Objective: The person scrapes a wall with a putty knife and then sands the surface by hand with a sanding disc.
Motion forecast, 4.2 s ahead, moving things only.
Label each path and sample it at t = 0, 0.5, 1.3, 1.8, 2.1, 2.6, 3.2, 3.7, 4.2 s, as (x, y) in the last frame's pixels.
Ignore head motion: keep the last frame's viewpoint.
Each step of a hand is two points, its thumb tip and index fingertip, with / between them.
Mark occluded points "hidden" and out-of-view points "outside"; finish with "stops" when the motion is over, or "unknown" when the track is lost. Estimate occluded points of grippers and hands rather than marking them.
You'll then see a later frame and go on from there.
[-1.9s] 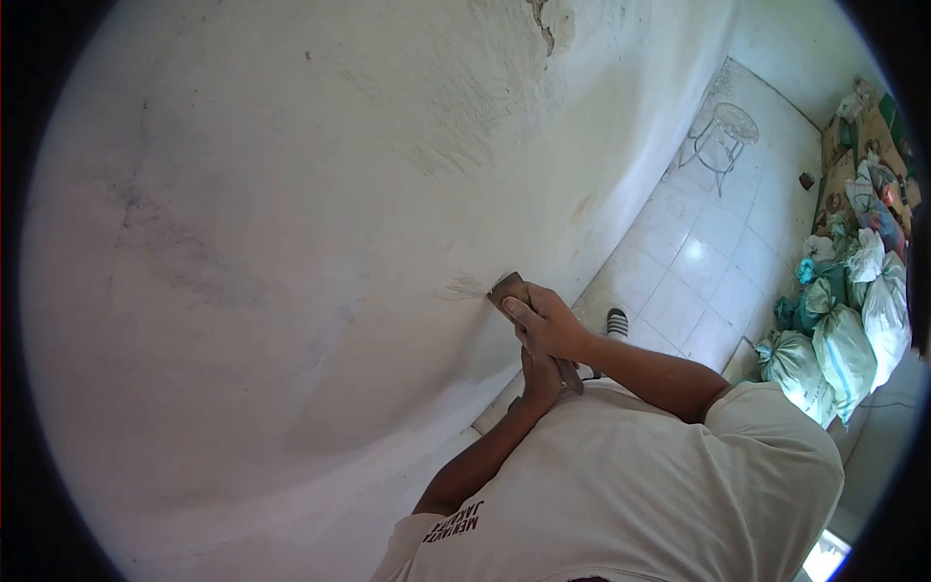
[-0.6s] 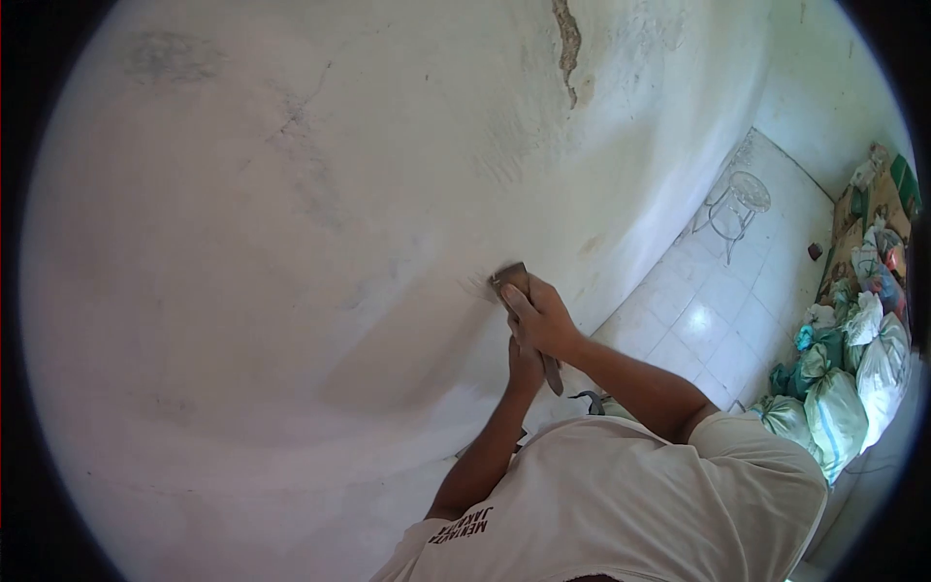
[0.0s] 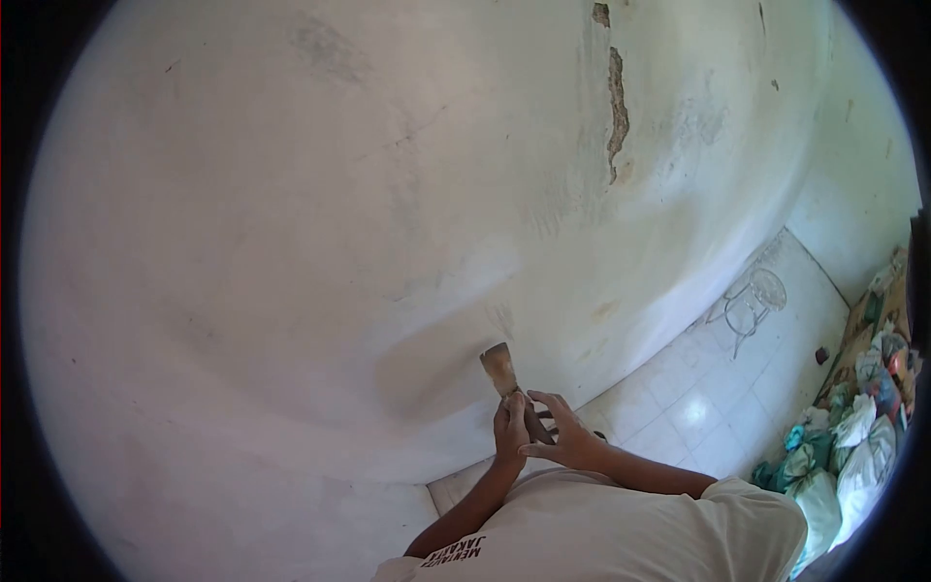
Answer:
metal putty knife: (506, 384) (562, 378) (530, 334) (527, 329) (517, 335) (511, 326) (517, 340) (512, 324) (506, 337)
round sanding disc: (534, 422) (579, 421) (566, 396) (558, 393) (540, 400) (533, 397) (541, 408) (527, 396) (526, 408)
left hand: (513, 395)/(527, 400) (564, 395)/(578, 400) (526, 355)/(551, 351) (525, 350)/(553, 351) (518, 355)/(527, 350) (511, 347)/(525, 342) (520, 366)/(543, 371) (514, 351)/(533, 365) (509, 364)/(526, 376)
right hand: (523, 447)/(532, 397) (566, 384)/(554, 382) (531, 330)/(527, 338) (520, 323)/(524, 339) (513, 325)/(511, 341) (506, 313)/(501, 330) (507, 320)/(504, 333) (501, 303)/(499, 318) (499, 318)/(498, 334)

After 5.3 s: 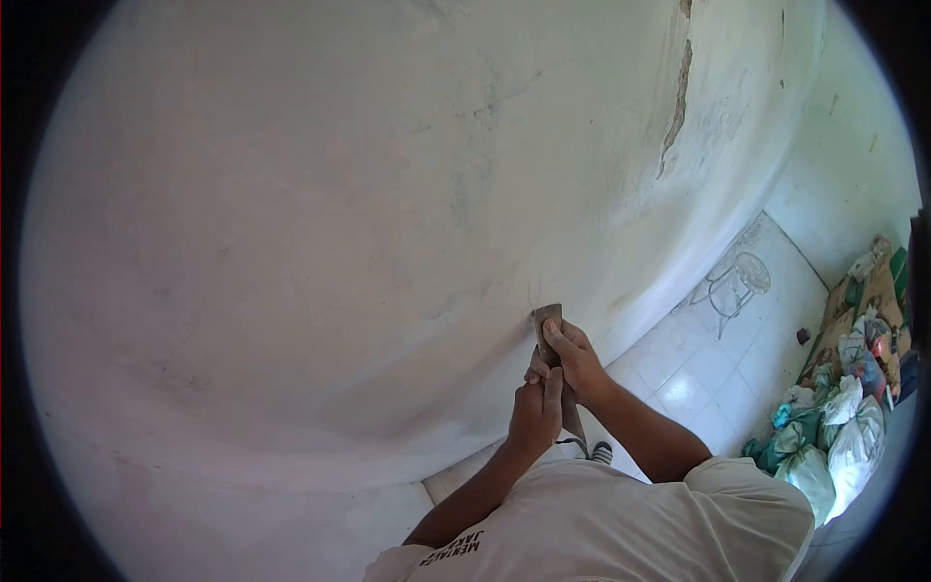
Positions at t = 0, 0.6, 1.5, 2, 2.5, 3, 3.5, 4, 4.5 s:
metal putty knife: (547, 345) (552, 341) (552, 339) (550, 339) (551, 341) (543, 347) (549, 341) (506, 430) (554, 412)
round sanding disc: (570, 413) (578, 408) (579, 409) (572, 413) (585, 410) (570, 416) (578, 414) (545, 453) (604, 419)
left hand: (553, 370)/(559, 383) (553, 363)/(570, 369) (559, 363)/(570, 369) (549, 360)/(562, 367) (558, 368)/(568, 370) (550, 373)/(559, 386) (556, 370)/(567, 376) (518, 435)/(539, 435) (565, 415)/(582, 413)
right hand: (548, 319)/(539, 336) (553, 318)/(544, 333) (554, 313)/(544, 335) (553, 313)/(544, 331) (553, 317)/(544, 336) (547, 322)/(540, 341) (553, 319)/(546, 337) (549, 475)/(534, 426) (620, 434)/(596, 405)

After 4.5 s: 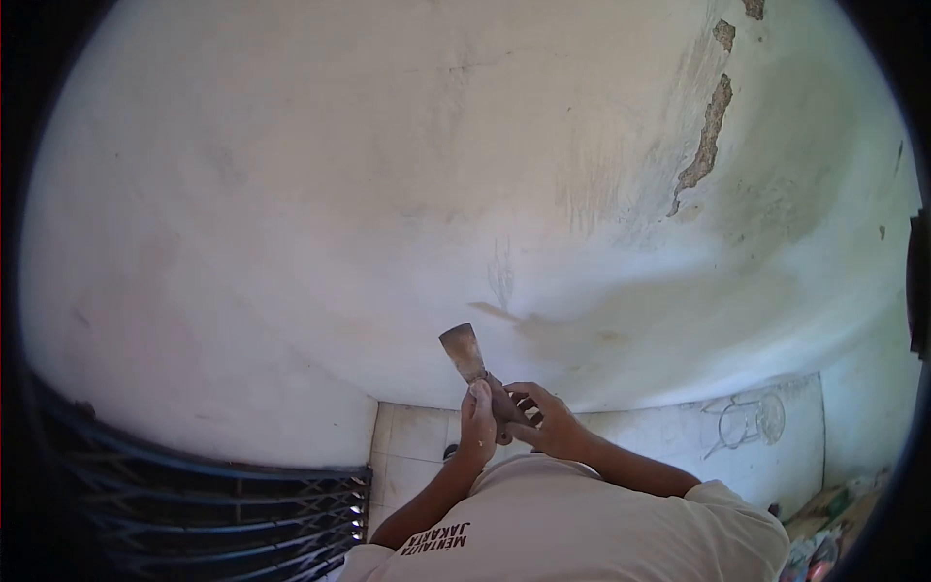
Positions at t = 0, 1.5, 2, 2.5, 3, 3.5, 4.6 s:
metal putty knife: (474, 372) (634, 364) (771, 291) (757, 269) stops
round sanding disc: (505, 406) (542, 403) (497, 301) (501, 277) (510, 270) (518, 284) (471, 154)
left hand: (481, 381)/(496, 392) (531, 390)/(534, 386) (515, 304)/(483, 285) (504, 292)/(497, 296) (523, 287)/(501, 257) (540, 296)/(510, 274) (505, 182)/(467, 137)
right hand: (508, 429)/(509, 391) (654, 399)/(640, 376) (770, 325)/(763, 293) (750, 311)/(745, 292) stops

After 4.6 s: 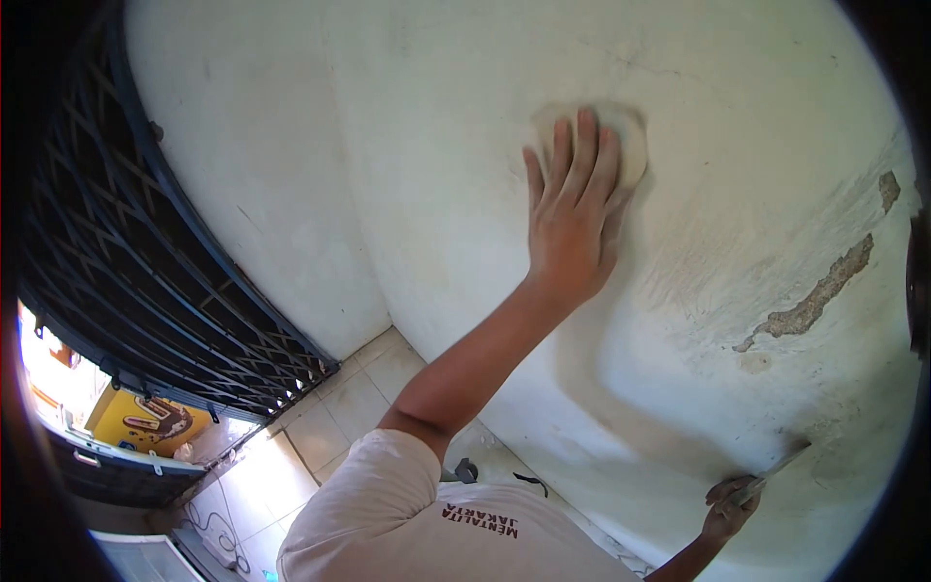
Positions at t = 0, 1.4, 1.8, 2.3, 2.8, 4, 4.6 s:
metal putty knife: (767, 474) (764, 475) (763, 475) (757, 468) (562, 450) (395, 248) (377, 128)
round sanding disc: (596, 148) (564, 318) (577, 251) (546, 352) (531, 473) (450, 309) (555, 277)
left hand: (610, 197)/(602, 130) (570, 345)/(570, 307) (584, 289)/(578, 237) (549, 381)/(554, 350) (535, 448)/(564, 452) (410, 243)/(439, 249) (387, 119)/(402, 136)
right hand: (730, 500)/(739, 483) (726, 503)/(741, 480) (727, 501)/(741, 481) (714, 500)/(729, 481) (545, 492)/(567, 474) (441, 320)/(449, 306) (547, 285)/(575, 260)

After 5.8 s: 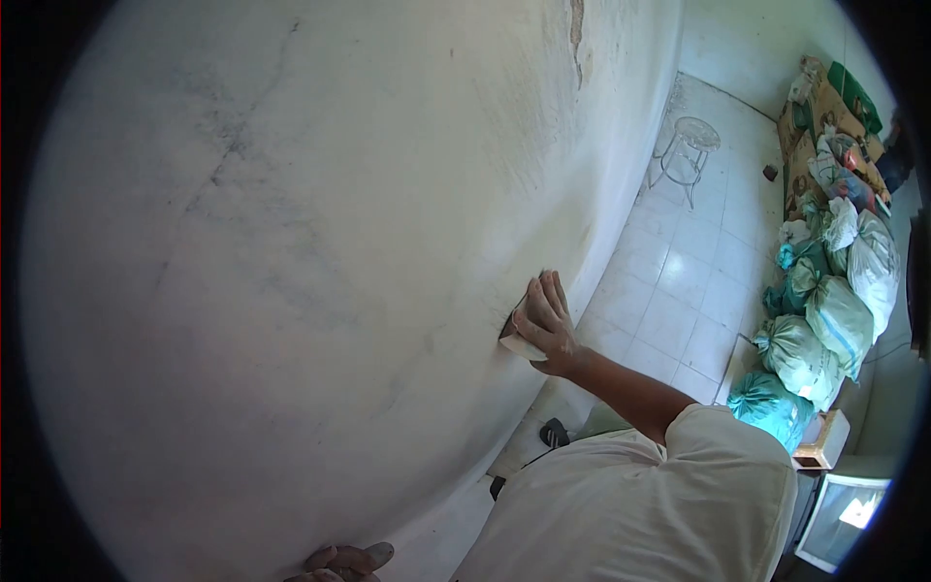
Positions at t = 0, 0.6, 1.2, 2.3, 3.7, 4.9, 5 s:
round sanding disc: (524, 323) (510, 288) (519, 315) (522, 336) (515, 299) (528, 310) (530, 310)
left hand: (355, 551)/(316, 570) (312, 577)/(322, 545) (352, 555)/(319, 573) (339, 575)/(331, 557) (345, 551)/(326, 574) (360, 555)/(321, 565) (361, 555)/(322, 565)
right hand: (506, 343)/(508, 314) (478, 305)/(486, 275) (494, 328)/(498, 299) (506, 348)/(505, 320) (490, 318)/(495, 284) (510, 317)/(514, 284) (512, 313)/(514, 285)

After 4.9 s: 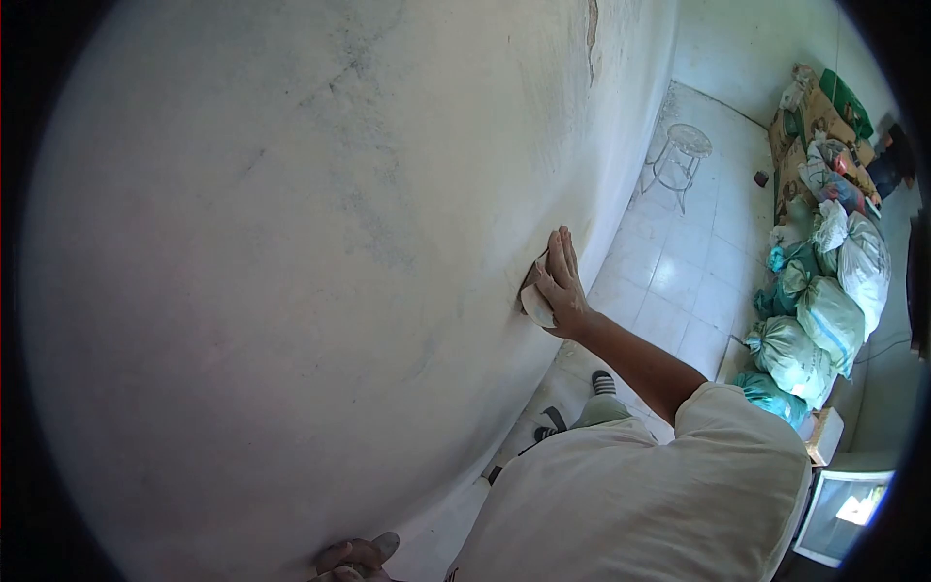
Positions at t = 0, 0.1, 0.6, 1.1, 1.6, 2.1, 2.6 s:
round sanding disc: (538, 291) (540, 291) (536, 317) (531, 324) (515, 310) (501, 24) (538, 227)
left hand: (370, 545)/(330, 556) (370, 545)/(330, 557) (362, 536)/(322, 546) (367, 539)/(327, 549) (357, 538)/(327, 557) (326, 560)/(353, 549) (324, 554)/(332, 528)
right hand: (520, 300)/(527, 265) (522, 296)/(526, 266) (526, 327)/(527, 302) (521, 331)/(520, 308) (497, 321)/(497, 290) (480, 83)/outside (546, 237)/(527, 185)

